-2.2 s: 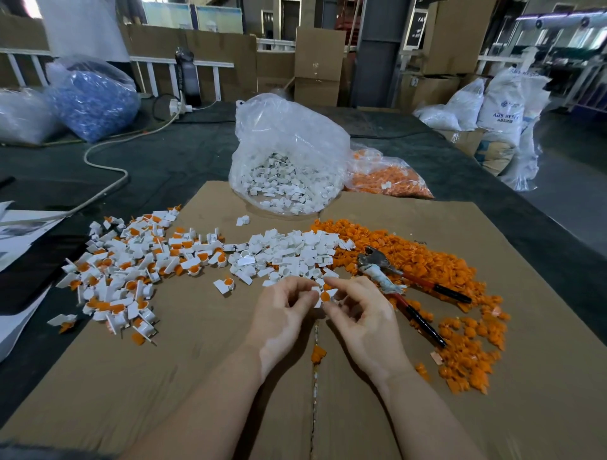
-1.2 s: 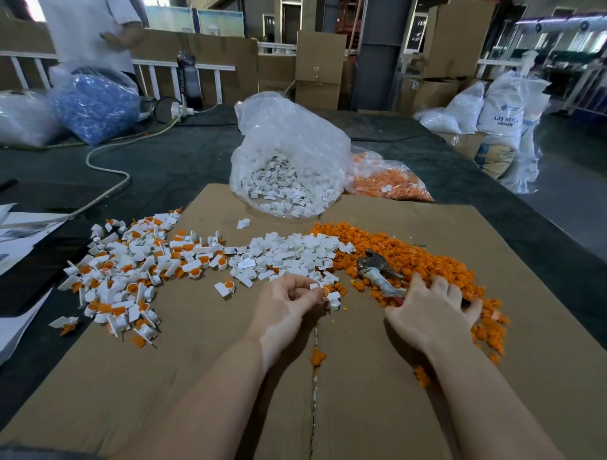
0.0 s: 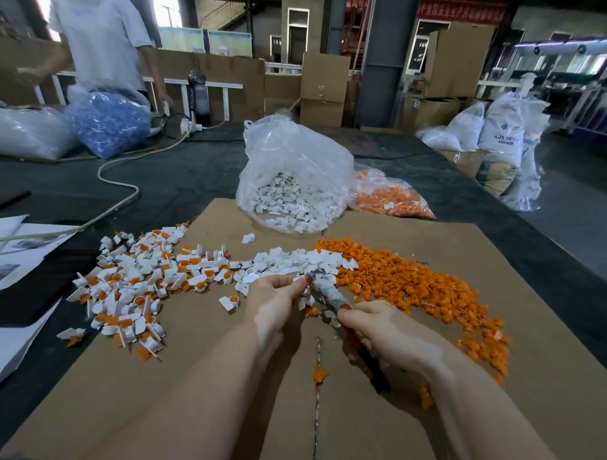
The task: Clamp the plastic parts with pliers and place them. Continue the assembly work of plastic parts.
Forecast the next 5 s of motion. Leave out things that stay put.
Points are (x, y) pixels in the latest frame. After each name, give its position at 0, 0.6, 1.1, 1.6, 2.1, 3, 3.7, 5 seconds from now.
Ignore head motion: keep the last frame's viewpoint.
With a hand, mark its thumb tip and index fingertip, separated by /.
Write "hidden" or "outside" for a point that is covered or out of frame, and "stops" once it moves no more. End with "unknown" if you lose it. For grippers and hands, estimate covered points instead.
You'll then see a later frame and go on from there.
pliers with red and black handles: (340, 311) (336, 311) (386, 300) (397, 307) stops
small white and orange plastic part: (303, 279) (305, 280) (312, 307) (317, 317) (318, 318) (323, 314) (309, 312) (211, 295)
left hand: (306, 282)/(308, 284) (306, 281)/(305, 282) (305, 294)/(310, 288) (312, 300)/(316, 299) (316, 308)/(319, 306) (325, 329)/(330, 303) (316, 315)/(322, 303) (312, 301)/(315, 296)
right hand: (335, 308)/(340, 331) (326, 306)/(345, 327) (373, 305)/(400, 291) (339, 319)/(332, 305) (317, 327)/(324, 328) (328, 322)/(328, 319) (341, 313)/(339, 310) (326, 323)/(333, 313)

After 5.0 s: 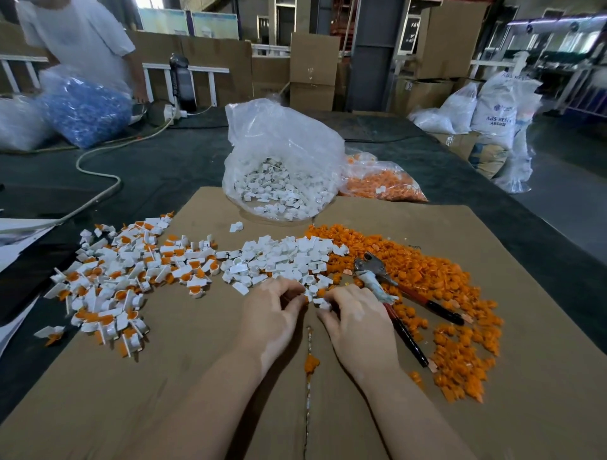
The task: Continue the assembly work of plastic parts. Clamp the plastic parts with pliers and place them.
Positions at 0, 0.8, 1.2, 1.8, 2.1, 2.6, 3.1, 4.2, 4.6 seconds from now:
pliers with red and black handles: (389, 293) (389, 293) (389, 293) (389, 293) (389, 293) (389, 293) (389, 293) (381, 285) (354, 279)
small white and orange plastic part: hidden (284, 286) (305, 295) (314, 303) (313, 303) (311, 301) (312, 301) (308, 295) (300, 276)
left hand: (302, 290)/(305, 284) (288, 286)/(297, 277) (304, 294)/(306, 286) (314, 306)/(313, 305) (310, 299)/(311, 298) (309, 298)/(316, 290) (310, 299)/(316, 291) (310, 293)/(309, 288) (305, 276)/(303, 272)
right hand: (317, 311)/(324, 301) (315, 318)/(312, 319) (328, 304)/(324, 300) (316, 305)/(326, 315) (311, 310)/(318, 308) (317, 308)/(313, 291) (317, 308)/(313, 293) (379, 296)/(411, 289) (347, 281)/(358, 298)

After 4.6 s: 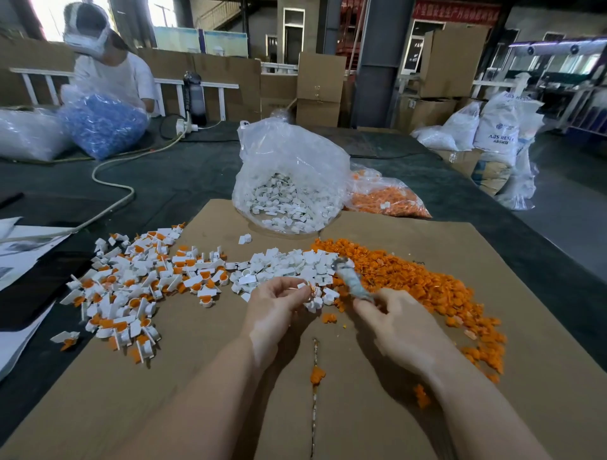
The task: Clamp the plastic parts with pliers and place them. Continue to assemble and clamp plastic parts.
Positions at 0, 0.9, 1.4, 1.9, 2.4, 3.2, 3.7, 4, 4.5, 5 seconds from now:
pliers with red and black handles: (360, 292) (333, 310) (384, 299) (392, 304) stops
small white and orange plastic part: (307, 288) (302, 285) (309, 307) (311, 312) (310, 316) (300, 308) hidden hidden hidden hidden
left hand: (312, 288)/(310, 285) (303, 290)/(305, 283) (305, 296)/(313, 285) (307, 304)/(314, 299) (323, 326)/(323, 300) (310, 310)/(312, 299) (223, 287)/(223, 273) (257, 287)/(267, 271) (310, 296)/(319, 288) (315, 309)/(315, 298)
right hand: (353, 294)/(363, 311) (320, 311)/(341, 331) (375, 303)/(398, 292) (318, 321)/(312, 313) (320, 322)/(318, 314) (335, 311)/(332, 307) (326, 312)/(322, 306) (333, 314)/(328, 313) (335, 313)/(329, 306) (336, 308)/(329, 302)

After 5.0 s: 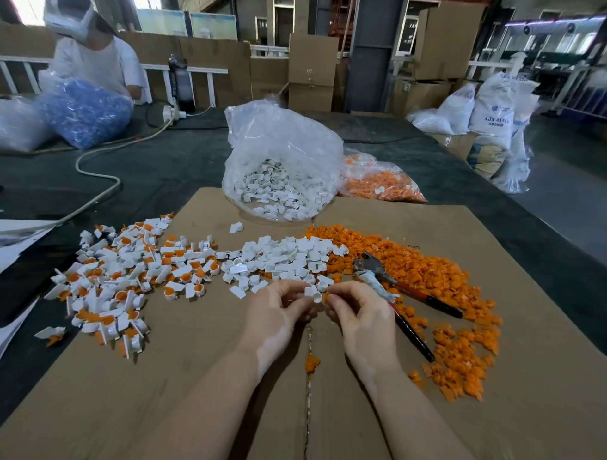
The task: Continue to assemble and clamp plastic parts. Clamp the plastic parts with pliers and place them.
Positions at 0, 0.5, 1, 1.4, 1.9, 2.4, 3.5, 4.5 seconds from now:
pliers with red and black handles: (388, 289) (388, 289) (388, 289) (388, 289) (388, 289) (376, 282) (334, 302) (342, 294)
small white and orange plastic part: (312, 293) (314, 301) (313, 302) (313, 300) (312, 299) (313, 299) (298, 279) (301, 284)
left hand: (309, 297)/(309, 285) (308, 301)/(309, 298) (307, 301)/(309, 302) (308, 298)/(311, 297) (309, 300)/(313, 298) (312, 296)/(309, 296) (298, 280)/(300, 281) (297, 282)/(298, 283)
right hand: (330, 295)/(322, 289) (318, 297)/(324, 306) (313, 304)/(320, 314) (311, 308)/(311, 283) (314, 304)/(309, 288) (358, 286)/(382, 263) (327, 297)/(348, 325) (333, 296)/(351, 295)

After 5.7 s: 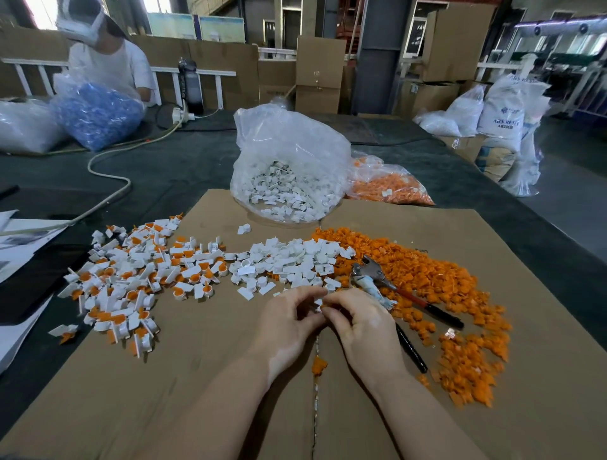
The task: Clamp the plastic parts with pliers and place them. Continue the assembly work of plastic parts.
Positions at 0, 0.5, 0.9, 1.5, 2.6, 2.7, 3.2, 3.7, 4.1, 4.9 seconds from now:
left hand: (328, 310)/(329, 288) (318, 296)/(322, 286) (243, 274)/(246, 266) (249, 278)/(243, 272) (325, 302)/(326, 299) (324, 305)/(324, 292) (315, 297)/(316, 292) (314, 308)/(315, 307) (314, 301)/(318, 301) (323, 298)/(322, 292)
right hand: (326, 308)/(324, 302) (336, 301)/(336, 296) (355, 307)/(348, 296) (341, 310)/(347, 305) (335, 316)/(334, 300) (335, 315)/(336, 299) (325, 305)/(331, 309) (326, 317)/(335, 322) (320, 308)/(326, 302) (321, 309)/(322, 291)

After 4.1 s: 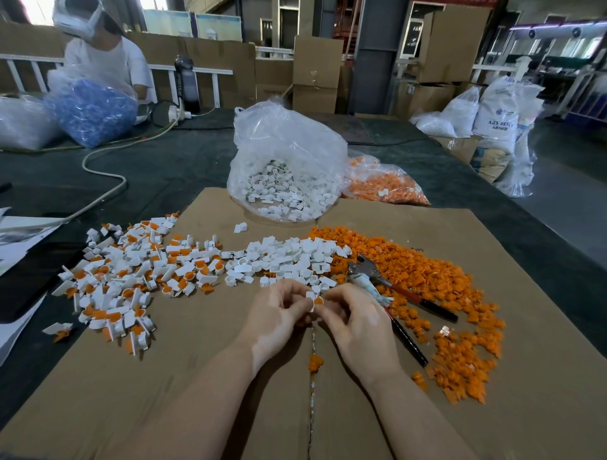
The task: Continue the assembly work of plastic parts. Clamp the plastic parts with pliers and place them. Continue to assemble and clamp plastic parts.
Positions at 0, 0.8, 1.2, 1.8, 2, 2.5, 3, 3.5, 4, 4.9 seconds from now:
pliers with red and black handles: (386, 289) (386, 289) (379, 286) (344, 290) (341, 293) (339, 299) (381, 284) (394, 295) stops
small white and orange plastic part: (316, 300) (316, 298) (315, 297) (308, 273) (306, 272) (304, 274) (313, 294) (312, 299) (314, 304) hidden
left hand: (310, 299)/(314, 299) (319, 297)/(318, 291) (316, 295)/(315, 290) (312, 277)/(310, 273) (306, 275)/(305, 271) (305, 279)/(305, 274) (307, 284)/(313, 272) (310, 302)/(319, 280) (327, 312)/(325, 292) (221, 275)/(224, 260)
right hand: (317, 306)/(323, 300) (318, 307)/(318, 289) (371, 294)/(398, 279) (332, 287)/(346, 317) (328, 294)/(344, 319) (336, 313)/(349, 313) (367, 289)/(391, 277) (317, 311)/(318, 306) (320, 307)/(323, 311) (350, 311)/(346, 273)

